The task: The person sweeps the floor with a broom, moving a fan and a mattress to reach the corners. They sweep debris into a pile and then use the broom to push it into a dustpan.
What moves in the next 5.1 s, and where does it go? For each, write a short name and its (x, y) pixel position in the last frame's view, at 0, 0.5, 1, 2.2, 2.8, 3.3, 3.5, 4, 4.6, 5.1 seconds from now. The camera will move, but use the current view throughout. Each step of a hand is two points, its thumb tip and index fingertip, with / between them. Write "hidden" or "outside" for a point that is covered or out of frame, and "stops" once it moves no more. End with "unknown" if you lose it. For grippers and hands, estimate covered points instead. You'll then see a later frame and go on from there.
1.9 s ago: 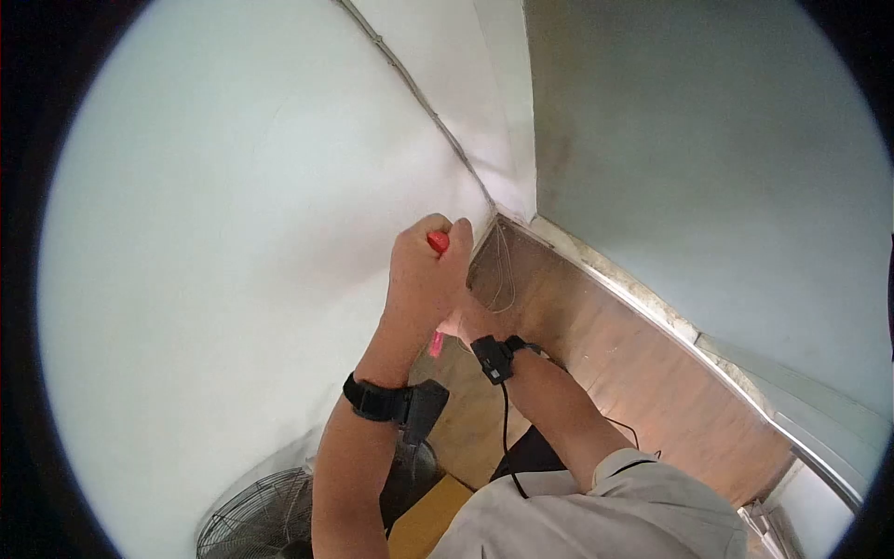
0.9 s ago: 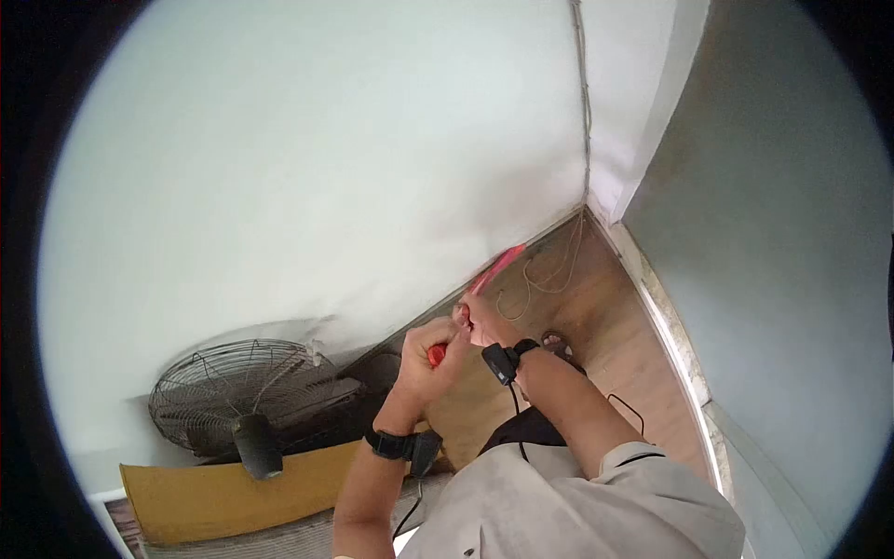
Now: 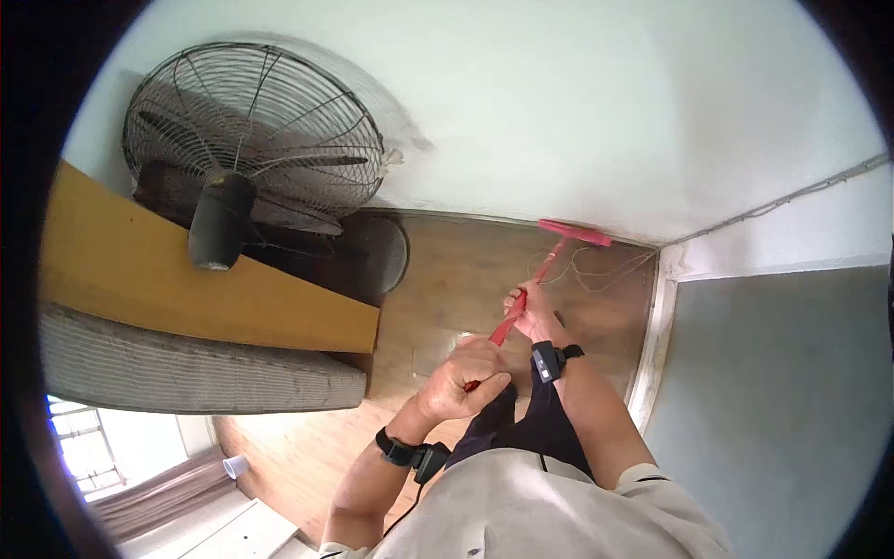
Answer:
red-handled pink broom: (532, 285) (419, 301) (345, 315) (397, 329) (367, 321) (363, 315) (309, 305) (441, 302) (546, 288) (547, 275)
left hand: (506, 376)/(484, 387) (391, 400)/(374, 410) (338, 419)/(324, 396) (346, 422)/(347, 401) (326, 416)/(324, 392) (302, 416)/(310, 398) (287, 403)/(286, 383) (358, 400)/(369, 382) (462, 368)/(476, 351) (474, 359)/(478, 336)
right hand: (518, 285)/(521, 287) (421, 304)/(424, 305) (360, 329)/(364, 334) (412, 337)/(414, 338) (389, 311)/(391, 313) (381, 311)/(381, 315) (322, 300)/(322, 307) (444, 307)/(444, 313) (531, 293)/(530, 297) (527, 282)/(531, 289)

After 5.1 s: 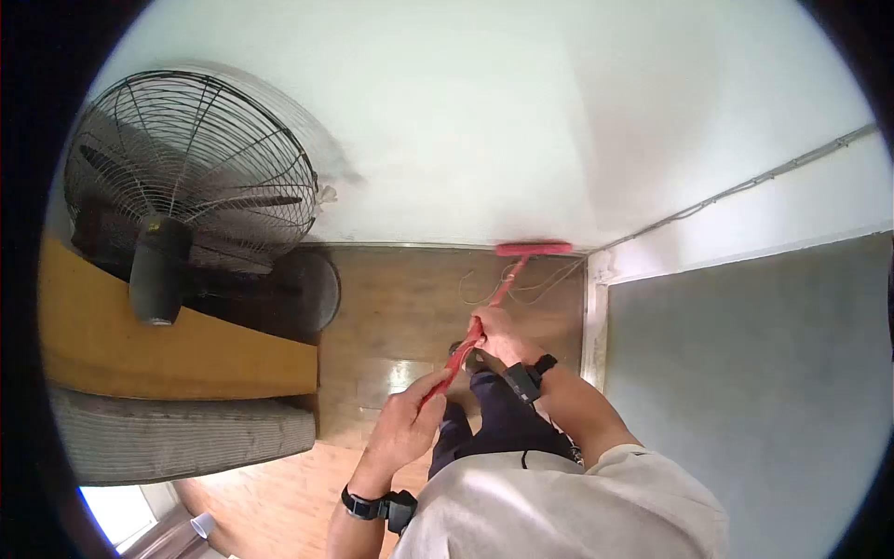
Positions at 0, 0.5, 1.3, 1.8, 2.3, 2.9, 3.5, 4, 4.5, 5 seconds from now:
red-handled pink broom: (493, 305) (582, 292) (552, 272) (492, 263) (497, 279) (337, 287) (269, 312) (239, 299) (244, 302) (299, 334)
left hand: (441, 397)/(440, 373) (603, 347)/(603, 319) (526, 406)/(496, 376) (449, 411)/(425, 383) (506, 363)/(505, 339) (361, 374)/(345, 362) (240, 379)/(233, 372) (228, 372)/(218, 363) (259, 368)/(252, 361) (260, 421)/(252, 412)
right hand: (472, 311)/(476, 317) (567, 281)/(567, 292) (510, 276)/(509, 283) (455, 278)/(456, 283) (492, 278)/(495, 285) (350, 286)/(349, 291) (296, 299)/(296, 306) (258, 299)/(261, 302) (256, 309)/(260, 312) (313, 348)/(315, 350)

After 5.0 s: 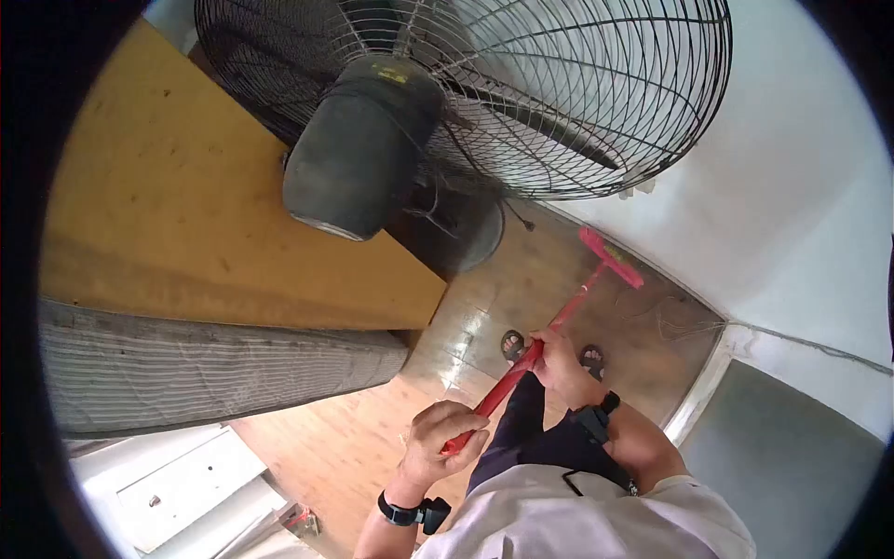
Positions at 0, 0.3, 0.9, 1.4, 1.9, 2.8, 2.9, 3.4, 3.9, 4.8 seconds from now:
red-handled pink broom: (553, 326) (489, 289) (512, 318) (506, 341) (486, 293) (520, 358) (536, 362) (575, 377) (685, 418) (664, 394)
left hand: (483, 432)/(482, 422) (456, 412)/(454, 405) (447, 419)/(449, 412) (448, 453)/(452, 445) (436, 384)/(438, 379) (460, 474)/(464, 468) (462, 480)/(467, 473) (523, 486)/(528, 478) (628, 505)/(632, 494) (644, 489)/(647, 476)
right hand: (532, 332)/(534, 335) (466, 302)/(466, 309) (489, 329)/(489, 334) (478, 358)/(479, 365) (454, 300)/(456, 307) (485, 379)/(487, 384) (497, 381)/(497, 387) (534, 384)/(535, 393) (645, 407)/(642, 410) (627, 389)/(627, 397)

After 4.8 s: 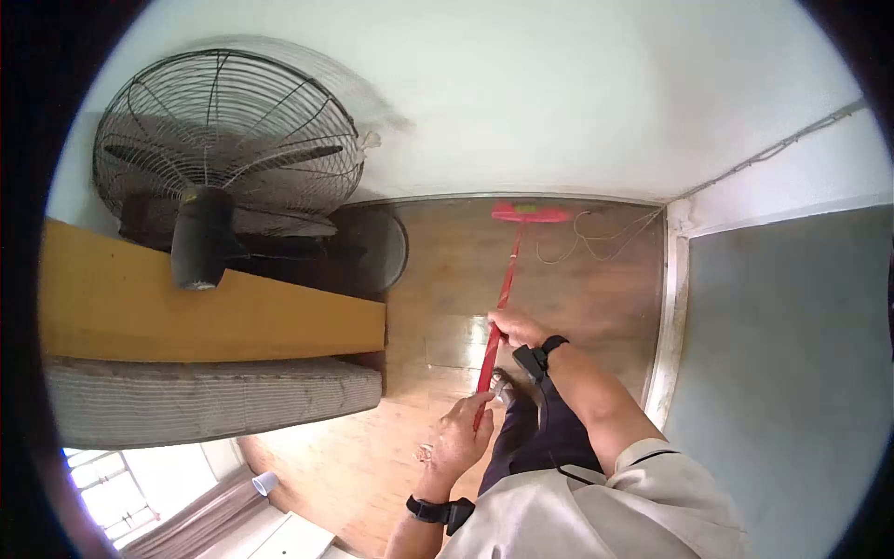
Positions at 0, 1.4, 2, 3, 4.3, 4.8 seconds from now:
red-handled pink broom: (501, 302) (432, 362) (421, 419) (520, 376) (549, 350) (577, 345)
left hand: (484, 414)/(484, 398) (423, 460)/(424, 455) (418, 535)/(411, 518) (454, 492)/(456, 468) (491, 477)/(487, 447) (490, 445)/(494, 416)
right hand: (487, 316)/(490, 324) (444, 367)/(447, 374) (417, 447)/(422, 453) (477, 406)/(478, 414) (504, 383)/(504, 395) (533, 361)/(528, 374)

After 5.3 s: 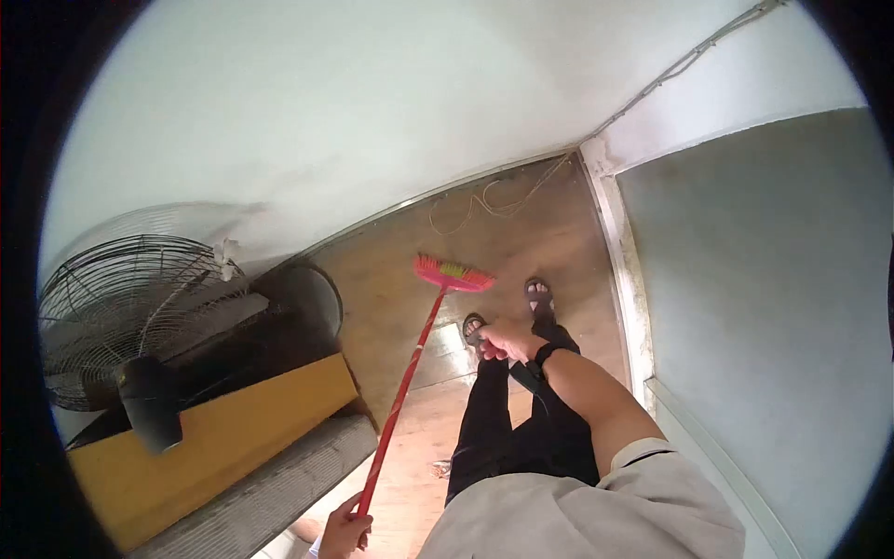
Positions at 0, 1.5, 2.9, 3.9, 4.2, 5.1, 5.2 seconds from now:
red-handled pink broom: (411, 369) hidden (455, 215) (429, 337) (465, 308) (471, 298) (463, 308)
thin white cable: (492, 207) hidden (604, 189) (598, 203) (589, 201) stops

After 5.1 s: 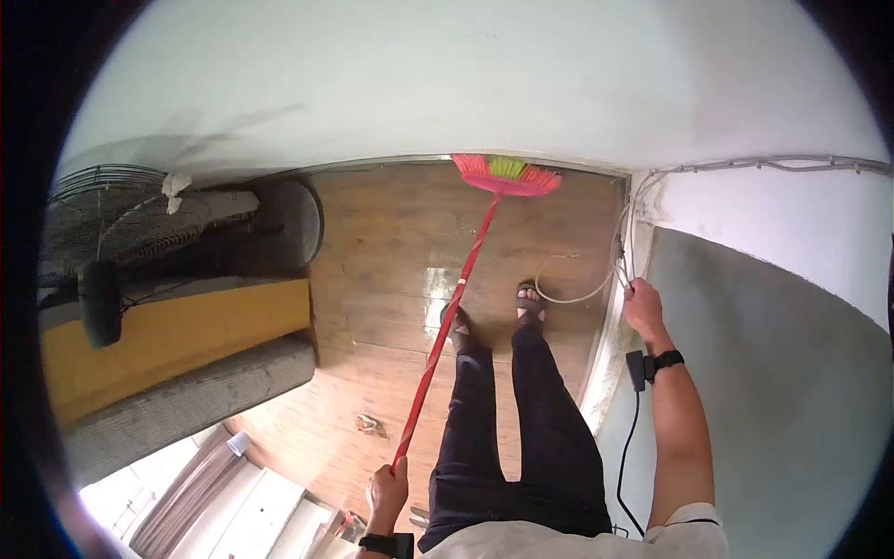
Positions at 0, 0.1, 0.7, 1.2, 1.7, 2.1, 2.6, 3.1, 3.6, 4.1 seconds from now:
red-handled pink broom: (450, 316) (438, 321) (420, 317) (382, 423) (326, 307) (378, 349) (400, 467) (410, 420) (458, 419) (455, 432)
thin white cable: (617, 266) (618, 264) (620, 261) (614, 262) (617, 258) (615, 258) (601, 236) (520, 190) stops
left hand: (401, 460)/(396, 479) (397, 470)/(393, 489) (380, 455)/(378, 475) (369, 547)/outside (317, 429)/(322, 452) (360, 471)/(361, 488) outside (386, 550)/outside (405, 527)/(397, 530) (392, 521)/(387, 509)
right hand: (629, 290)/(631, 291) (629, 290)/(631, 291) (625, 287)/(628, 286) (611, 288)/(616, 286) (611, 283)/(615, 283) (606, 290)/(612, 290) (581, 265)/(584, 275) (480, 326)/(482, 330) (445, 444)/(446, 448) (461, 416)/(459, 426)

